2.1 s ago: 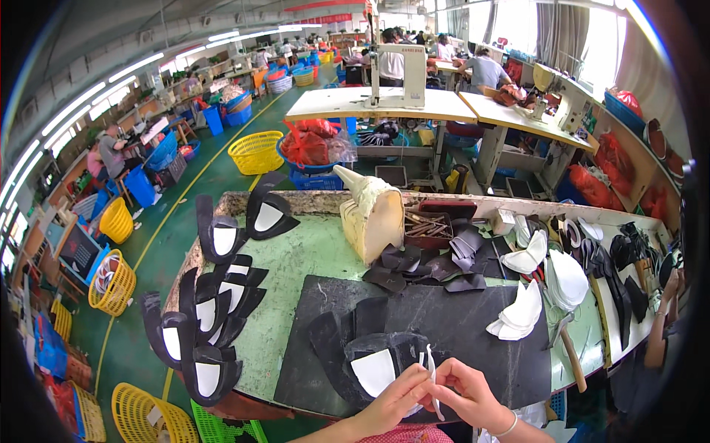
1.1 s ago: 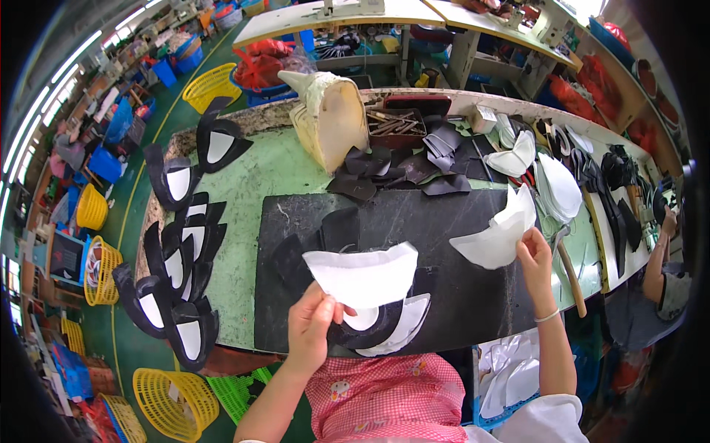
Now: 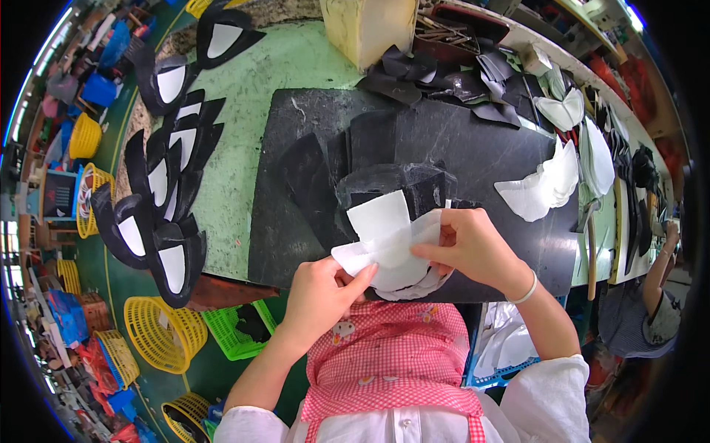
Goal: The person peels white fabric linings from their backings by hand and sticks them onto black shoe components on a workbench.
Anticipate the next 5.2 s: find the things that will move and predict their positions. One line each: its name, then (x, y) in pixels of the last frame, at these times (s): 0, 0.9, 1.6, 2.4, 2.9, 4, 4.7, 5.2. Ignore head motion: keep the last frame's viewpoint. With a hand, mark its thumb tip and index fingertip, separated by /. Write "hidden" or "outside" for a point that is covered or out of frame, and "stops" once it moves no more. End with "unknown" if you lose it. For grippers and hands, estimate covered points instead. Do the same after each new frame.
white crescent fabric lining: (530, 195) (518, 195) (549, 172) (462, 258) (466, 295) (479, 280) (477, 278) (398, 242)
black shoe upper with white patch: (158, 181) (158, 185) (370, 184) (408, 215) stops
left hand: (372, 273)/(366, 274) (163, 206)/(164, 193) (354, 240)/(382, 206) (441, 286)/(438, 282) (435, 291)/(434, 295) (451, 292)/(448, 294) (462, 306)/(459, 298) (361, 267)/(352, 282)
right hand: (418, 254)/(433, 246) (517, 213)/(522, 197) (553, 191)/(554, 182) (456, 289)/(458, 275) (457, 298)/(454, 281) (466, 297)/(471, 284) (455, 300)/(458, 298) (535, 325)/(526, 324)

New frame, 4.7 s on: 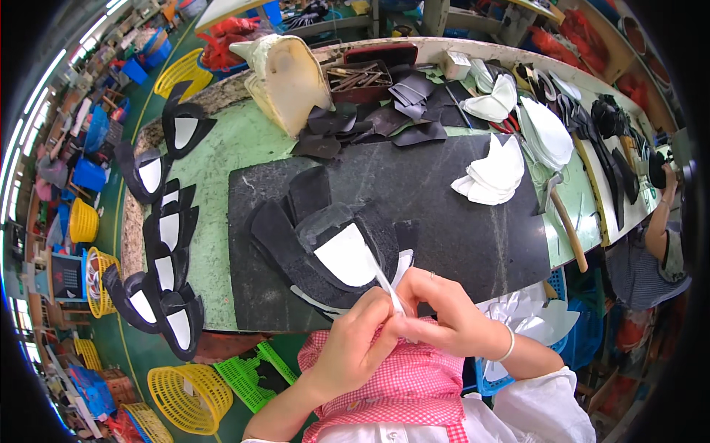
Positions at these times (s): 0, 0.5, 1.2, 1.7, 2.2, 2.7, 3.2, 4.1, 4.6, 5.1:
white crescent fabric lining: (389, 291) (314, 276) (348, 276) (359, 278) (344, 290) (344, 290) (344, 290) hidden hidden hidden
white crescent fabric lining: hidden hidden hidden hidden hidden hidden (488, 176) (469, 189) (438, 233) (429, 245)
stack of white fabric linings: (491, 175) (491, 175) (491, 175) (491, 175) (491, 175) (480, 164) (475, 169) (454, 190) stops
black shoe upper with white patch: (180, 328) (180, 328) (180, 328) (180, 328) (180, 328) (165, 308) (241, 268) (356, 234) stops
left hand: (400, 318)/(400, 312) (304, 301)/(302, 315) (324, 279)/(332, 281) (347, 296)/(341, 299) (314, 337)/(309, 301) (170, 337)/(171, 308) (266, 303)/(260, 257) (467, 281)/(476, 236) (432, 240)/(438, 256) (440, 260)/(432, 282)
right hand: (399, 315)/(404, 313) (511, 318)/(502, 320) (369, 247)/(377, 257) (385, 265)/(388, 253) (465, 232)/(453, 212) (498, 197)/(494, 174) (487, 190)/(495, 175) (493, 189)/(493, 186) (459, 243)/(447, 234) (439, 260)/(436, 258)

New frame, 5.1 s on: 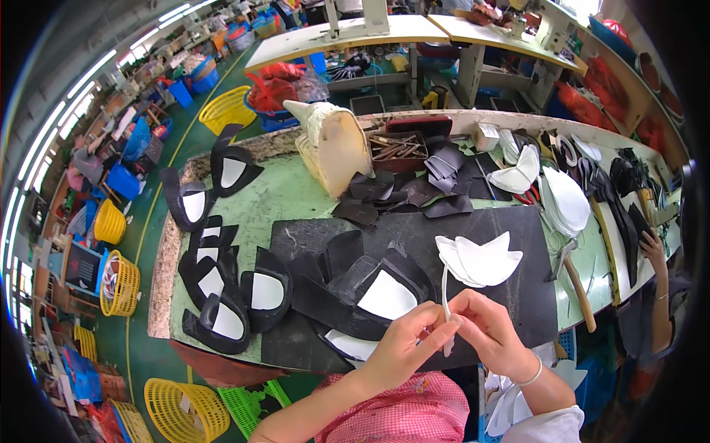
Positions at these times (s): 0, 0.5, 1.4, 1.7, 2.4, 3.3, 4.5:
white crescent fabric lining: (446, 308) (432, 306) (414, 282) (463, 256) (381, 330) (374, 336) hidden
white crescent fabric lining: hidden hidden (483, 266) (483, 266) (483, 266) (483, 266) (386, 330)
black shoe upper with white patch: (387, 297) (387, 297) (387, 297) (382, 301) (363, 309) (363, 309) hidden
left hand: (453, 321)/(445, 340) (431, 321)/(433, 335) (410, 306)/(407, 312) (398, 356)/(407, 324) (366, 348)/(361, 352) (338, 369)/(339, 333) (380, 336)/(393, 330)
right hand: (453, 321)/(450, 319) (440, 325)/(437, 325) (455, 317)/(461, 278) (472, 258)/(472, 248) (400, 327)/(403, 319) (438, 334)/(428, 296) (406, 346)/(394, 323)

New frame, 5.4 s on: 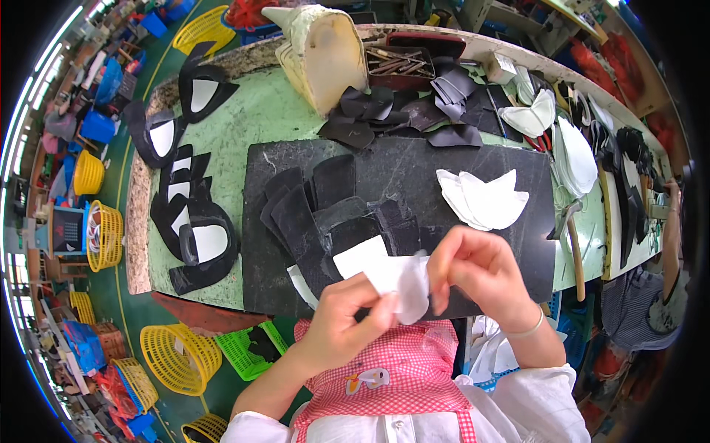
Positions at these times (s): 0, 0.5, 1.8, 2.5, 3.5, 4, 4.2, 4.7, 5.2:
white crescent fabric lining: (399, 284) (384, 272) (398, 278) (420, 272) (376, 293) (379, 287) (376, 288) (368, 291) (368, 291)
black shoe upper with white patch: (209, 243) (209, 243) (209, 243) (209, 243) (209, 243) (209, 243) (209, 243) (212, 241) (191, 237)
left hand: (389, 297)/(391, 304) (401, 295)/(398, 301) (377, 286)/(367, 287) (433, 320)/(408, 305) (360, 298)/(352, 303) (376, 333)/(394, 302) (378, 331)/(400, 311) (242, 266)/(227, 234) (189, 239)/(187, 235)
right hand: (442, 274)/(435, 273) (416, 294)/(413, 282) (437, 252)/(451, 256) (407, 320)/(414, 282) (399, 290)/(402, 273) (406, 279)/(417, 259) (399, 319)/(388, 281) (486, 214)/(492, 189) (475, 219)/(485, 200)

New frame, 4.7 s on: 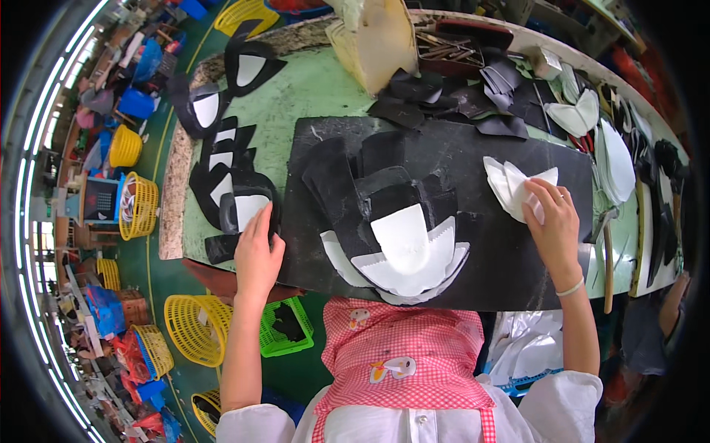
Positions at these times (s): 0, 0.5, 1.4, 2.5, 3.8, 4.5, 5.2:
white crescent fabric lining: (530, 190) (526, 194) (597, 163) (446, 273) (404, 272) (402, 277) (408, 271)
black shoe upper with white patch: (250, 210) (229, 206) (403, 242) stops
left hand: (277, 238)/(265, 206) (226, 207)/(224, 204) (262, 216)/(259, 207) (452, 276)/(453, 284) (371, 271)/(363, 266) (400, 320)/(412, 286) (235, 215)/(234, 191)
right hand: (526, 207)/(533, 182) (515, 210)/(526, 191) (617, 175)/(618, 165) (460, 283)/(456, 279) (421, 264)/(426, 261) (417, 275)/(434, 256) (540, 159)/(538, 146)

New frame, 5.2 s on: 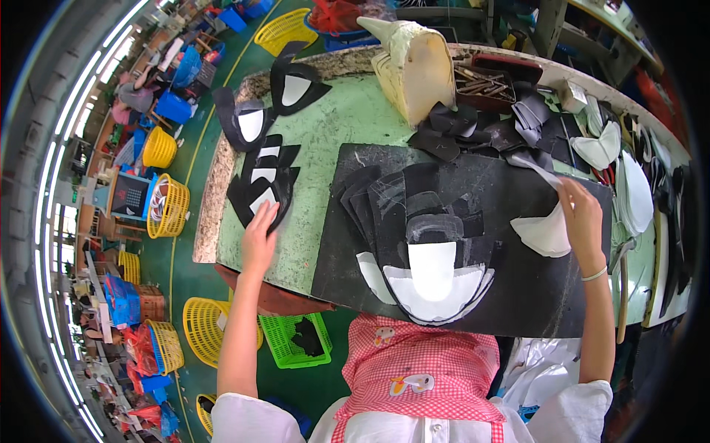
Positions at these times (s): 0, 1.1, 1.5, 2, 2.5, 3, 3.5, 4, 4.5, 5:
white crescent fabric lining: (540, 174) (453, 268) (465, 250) (468, 261) (465, 293) (374, 239) (434, 273) (430, 281) (436, 276) (436, 276)
black shoe upper with white patch: (264, 204) (426, 251) stops
black shoe upper with white patch: (263, 176) (263, 176) (263, 176) (263, 176) (263, 176) (263, 176) (263, 176) (263, 176) (267, 181) (281, 157)
left hand: (273, 228)/(274, 205) (460, 304)/(459, 309) (482, 301)/(466, 308) (468, 304)/(475, 297) (453, 310)/(465, 315) (390, 288)/(386, 286) (408, 282)/(407, 286) (394, 300)/(385, 293) (298, 215)/(290, 178) (277, 190)/(279, 167)
right hand: (563, 193)/(562, 181) (477, 305)/(473, 289) (481, 308)/(483, 295) (471, 313)/(477, 305) (467, 314)/(471, 313) (509, 374)/(499, 321) (452, 268)/(452, 267) (461, 284)/(476, 263) (545, 265)/(545, 230) (542, 247)/(548, 230)

